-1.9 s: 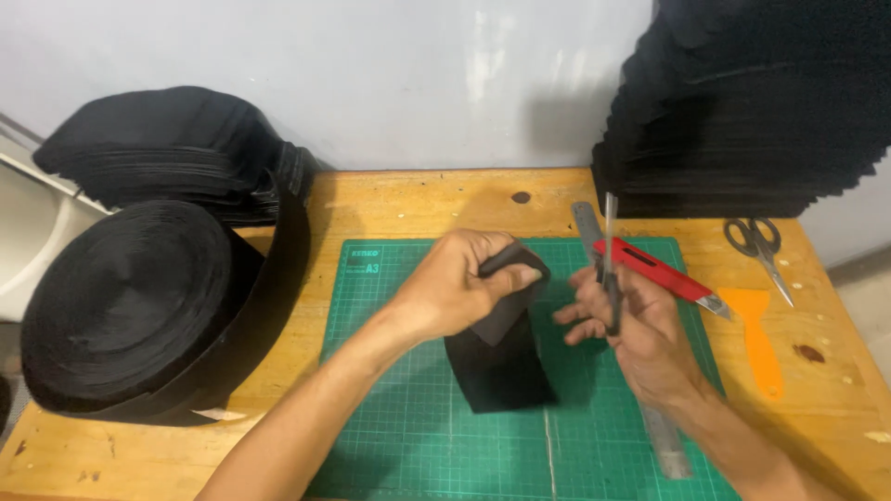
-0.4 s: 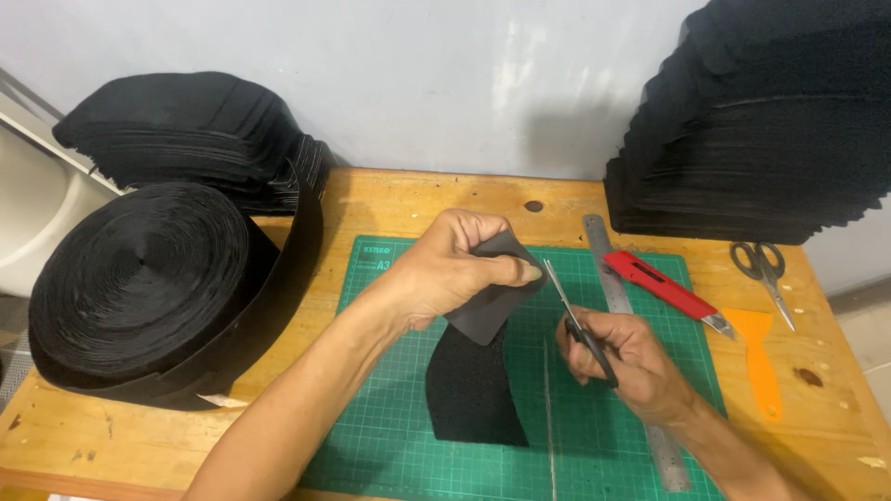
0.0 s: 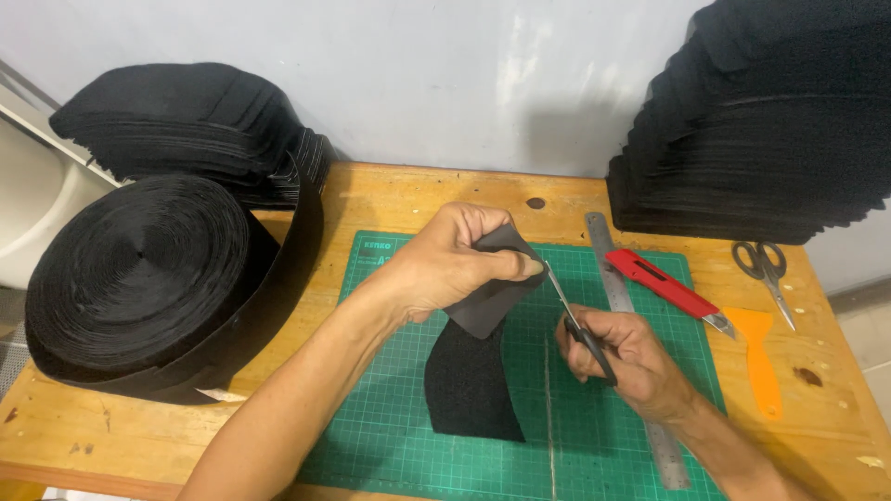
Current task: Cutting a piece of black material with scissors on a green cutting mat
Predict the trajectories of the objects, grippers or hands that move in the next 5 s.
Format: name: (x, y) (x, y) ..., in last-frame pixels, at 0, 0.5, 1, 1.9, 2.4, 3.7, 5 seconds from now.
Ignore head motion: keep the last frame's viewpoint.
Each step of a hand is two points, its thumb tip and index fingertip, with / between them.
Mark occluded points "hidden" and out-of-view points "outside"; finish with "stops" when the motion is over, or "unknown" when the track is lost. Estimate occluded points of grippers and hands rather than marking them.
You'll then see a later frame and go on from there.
black fabric strip: (475, 335) (471, 333) (469, 334) (471, 332) (505, 327) (529, 305) (516, 281)
black-handled scissors: (575, 323) (572, 320) (568, 319) (571, 317) (590, 305) (631, 282) (654, 255)
left hand: (540, 268)/(504, 268) (536, 265)/(505, 264) (533, 265)/(498, 267) (536, 261)/(499, 263) (547, 243)/(515, 249) (548, 244)/(503, 251) (444, 248)/(443, 222)
right hand: (566, 351)/(583, 370) (566, 351)/(576, 368) (563, 350)/(584, 372) (566, 350)/(567, 364) (577, 340)/(577, 356) (627, 308)/(608, 322) (638, 279)/(646, 276)

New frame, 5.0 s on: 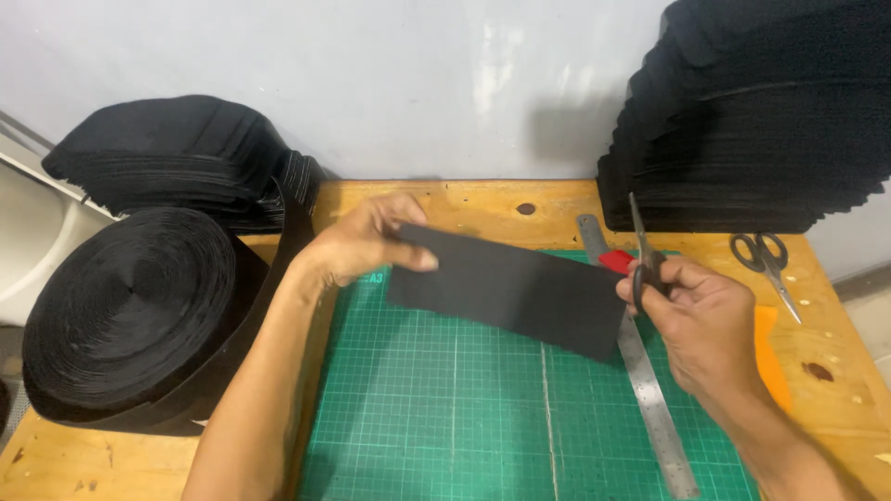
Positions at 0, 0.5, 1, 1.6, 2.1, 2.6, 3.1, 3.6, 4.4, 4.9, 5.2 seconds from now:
black fabric strip: (504, 291) (506, 324) (527, 317) (508, 299) (520, 320) (503, 344) (512, 366) (509, 365) (531, 380) (538, 383) (540, 383)
black-handled scissors: (643, 256) (613, 278) (616, 288) (605, 313) (572, 330) (597, 308) (575, 315) stops
left hand: (429, 262)/(427, 237) (528, 286)/(505, 232) (555, 347)/(572, 308) (542, 264)/(524, 280) (541, 254)/(538, 257) (529, 259)/(509, 251) (541, 261)/(497, 264) (540, 262)/(502, 265) (555, 274)/(512, 283) stops
right hand: (629, 282)/(637, 277) (592, 307)/(587, 311) (585, 321)/(595, 314) (594, 347)/(581, 340) (546, 363)/(568, 320) (588, 339)/(586, 352) (566, 340)/(574, 359) (563, 340)/(572, 361) (562, 351)/(559, 357) (565, 348)/(567, 361) (566, 350)/(569, 361)

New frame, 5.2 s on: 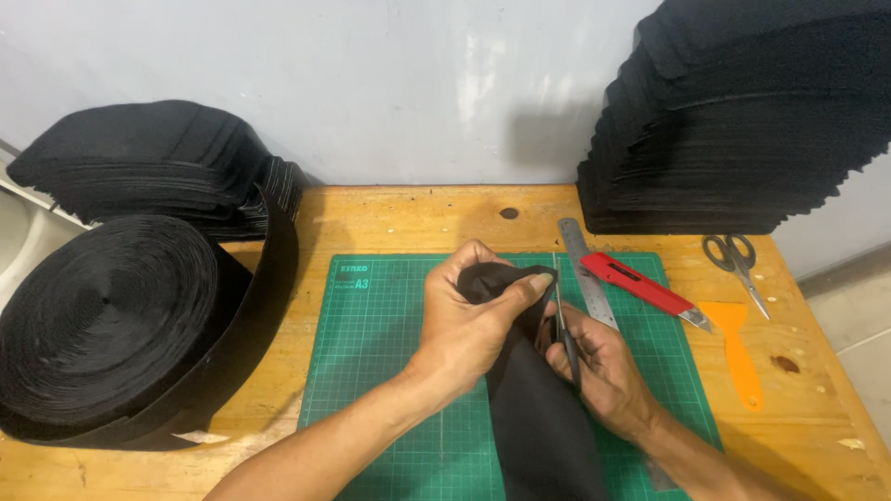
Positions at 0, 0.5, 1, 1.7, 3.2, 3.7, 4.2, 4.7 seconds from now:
black fabric strip: (529, 384) (531, 386) (525, 383) (494, 380) (476, 379) (460, 377) (446, 374) (446, 373)
left hand: (546, 277)/(500, 290) (546, 276)/(509, 289) (542, 276)/(514, 285) (535, 274)/(492, 281) (531, 283)/(479, 283) (524, 286)/(482, 282) (513, 280)/(482, 266) (511, 280)/(480, 256)

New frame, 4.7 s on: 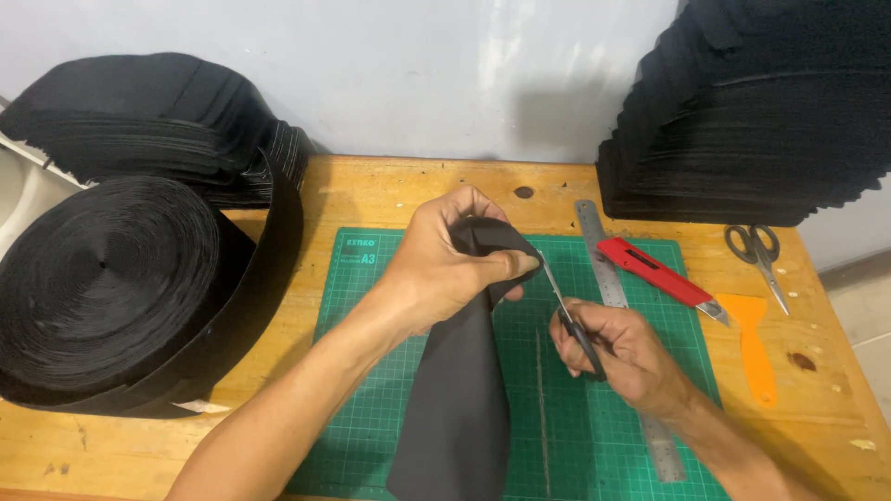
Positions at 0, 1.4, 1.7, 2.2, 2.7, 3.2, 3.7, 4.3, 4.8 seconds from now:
black fabric strip: (459, 356) (510, 348) (532, 353) (545, 360) (554, 364) (555, 363) (544, 363) (532, 359) (529, 360)
black-handled scissors: (568, 312) (597, 292) (586, 296) (570, 305) (568, 302) (570, 302) stops
left hand: (532, 263)/(500, 236) (535, 232)/(518, 226) (551, 243)/(529, 233) (552, 246)/(493, 266) (556, 243)/(501, 268) (557, 244)/(505, 267) (557, 248)/(510, 263) (554, 239)/(487, 258) (550, 241)/(484, 259)
right hand: (562, 346)/(564, 360) (592, 319)/(582, 336) (575, 328)/(569, 342) (558, 327)/(548, 337) (537, 346)/(525, 320) (549, 336)/(528, 326) (576, 325)/(558, 335) (573, 330)/(571, 349) (572, 330)/(574, 356)

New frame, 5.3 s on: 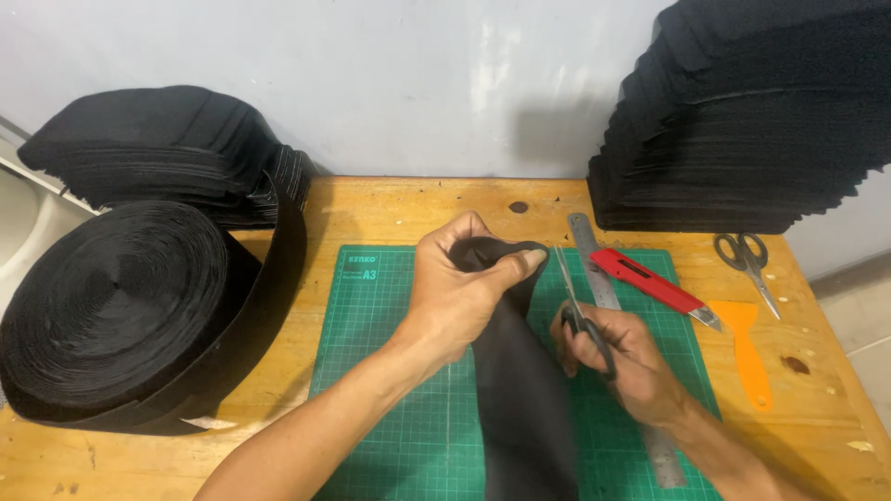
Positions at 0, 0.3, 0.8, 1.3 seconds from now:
black fabric strip: (517, 362) (504, 363) (498, 363) (507, 365)
right hand: (575, 335)/(568, 360) (564, 338)/(565, 357) (557, 343)/(564, 365) (557, 344)/(556, 361)

